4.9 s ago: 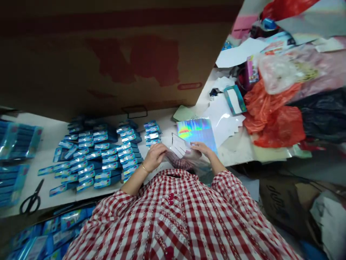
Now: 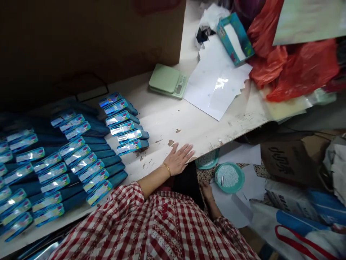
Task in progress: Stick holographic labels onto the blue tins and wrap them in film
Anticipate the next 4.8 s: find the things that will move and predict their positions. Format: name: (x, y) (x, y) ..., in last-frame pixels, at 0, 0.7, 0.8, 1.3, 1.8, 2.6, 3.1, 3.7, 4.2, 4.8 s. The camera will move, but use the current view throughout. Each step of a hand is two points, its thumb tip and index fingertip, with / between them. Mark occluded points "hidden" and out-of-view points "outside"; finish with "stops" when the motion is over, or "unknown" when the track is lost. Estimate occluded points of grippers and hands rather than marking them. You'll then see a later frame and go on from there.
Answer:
white-backed label sheet: (214, 85) (214, 85) (214, 82) (215, 68) (247, 26) (171, 136) (110, 132) (173, 161) (311, 61) outside
clear plastic film bag: (217, 88) (217, 88) (218, 88) (222, 66) (262, 42) (193, 135) (187, 131) (191, 136) stops
left hand: (187, 165)/(194, 152) (163, 167)/(154, 156) (163, 164)/(156, 153) (164, 164)/(158, 154) (163, 164)/(157, 154) (162, 169)/(160, 155) (151, 206)/(148, 189) (151, 211)/(163, 197) (181, 168)/(178, 156) (178, 160)/(176, 149)

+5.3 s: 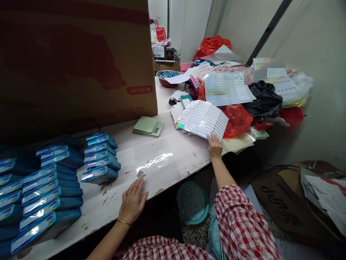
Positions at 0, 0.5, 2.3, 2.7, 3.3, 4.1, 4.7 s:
white-backed label sheet: (202, 120) (229, 177) (293, 112) (238, 106) (223, 115) stops
teal cardboard display tray: (187, 100) (187, 100) (187, 100) (187, 100) (187, 100) (188, 106) (127, 188)
left hand: (145, 192)/(144, 179) (146, 192)/(142, 178) (151, 194)/(148, 180) (151, 194)/(150, 180) (151, 194)/(151, 180) (151, 194)/(151, 181) (124, 200)/(131, 184)
right hand: (211, 140)/(207, 134) (251, 220)/(245, 204) outside (235, 128)/(234, 123) (200, 129)/(200, 122) (185, 120)/(188, 113) (126, 227)/(123, 221)

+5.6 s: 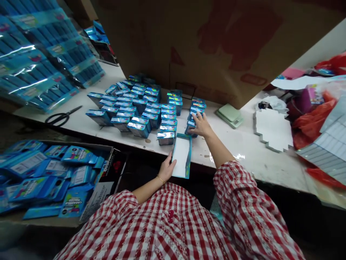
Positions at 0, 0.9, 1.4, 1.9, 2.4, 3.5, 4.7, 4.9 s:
teal cardboard display tray: (181, 156) (189, 162) (189, 162) (189, 162) (190, 164) (190, 157) (190, 152) (189, 151)
bunch of three blue tins: (194, 123) (203, 125) (205, 129) (201, 142) (196, 143) (192, 139) (192, 132) (192, 129)
left hand: (176, 160)/(174, 151) (195, 117)/(192, 116) unknown
right hand: (188, 131)/(192, 114) (215, 120)/(209, 115) (218, 131)/(213, 118) (211, 143)/(211, 133) (189, 154)/(191, 133) (196, 157)/(197, 146) (199, 149)/(197, 150) (203, 125)/(208, 116)

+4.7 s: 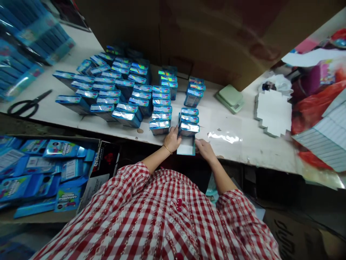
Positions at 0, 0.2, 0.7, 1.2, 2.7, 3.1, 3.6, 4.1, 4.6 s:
bunch of three blue tins: (195, 90) (195, 90) (194, 93) (231, 138) (187, 141) (185, 138) (184, 139) (184, 139) (187, 140)
left hand: (180, 136)/(178, 126) (180, 135)/(179, 126) (180, 135)/(179, 126) (178, 139)/(178, 131) (189, 158)/(179, 128) (185, 151)/(179, 128) (181, 156)/(172, 132) (181, 134)/(177, 119) unknown
right hand: (197, 138)/(194, 138) (202, 112)/(208, 101) (192, 103)/(194, 83) (229, 149)/(242, 121) (202, 138)/(197, 121) (177, 142)/(182, 122) (170, 147)/(173, 123) (180, 139)/(183, 122) (195, 141)/(198, 124)

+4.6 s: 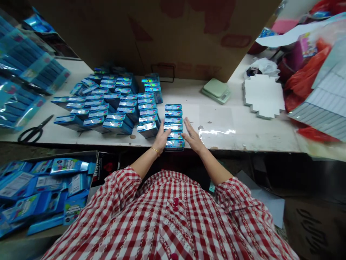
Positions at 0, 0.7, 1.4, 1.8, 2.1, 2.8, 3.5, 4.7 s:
clear plastic film bag: (217, 128) (217, 128) (218, 132) (211, 139) (194, 140) (191, 112) (182, 77) (185, 110)
teal cardboard display tray: (174, 139) (183, 142) (186, 142) (185, 141) (185, 141) (185, 141) (185, 141) (184, 152)
bunch of three blue tins: (174, 114) (184, 116) (183, 117) (183, 117) (183, 117) (183, 117) (183, 117) (186, 132)
bunch of three blue tins: (174, 136) (183, 139) (186, 140) (184, 140) (184, 140) (184, 140) (184, 140) (183, 157)
right hand: (182, 136)/(184, 119) (219, 150)/(215, 146) (219, 149)/(215, 147) (209, 138)/(211, 142) (197, 137)/(202, 144) (214, 109)/(209, 112) (199, 83)/(198, 87) unknown

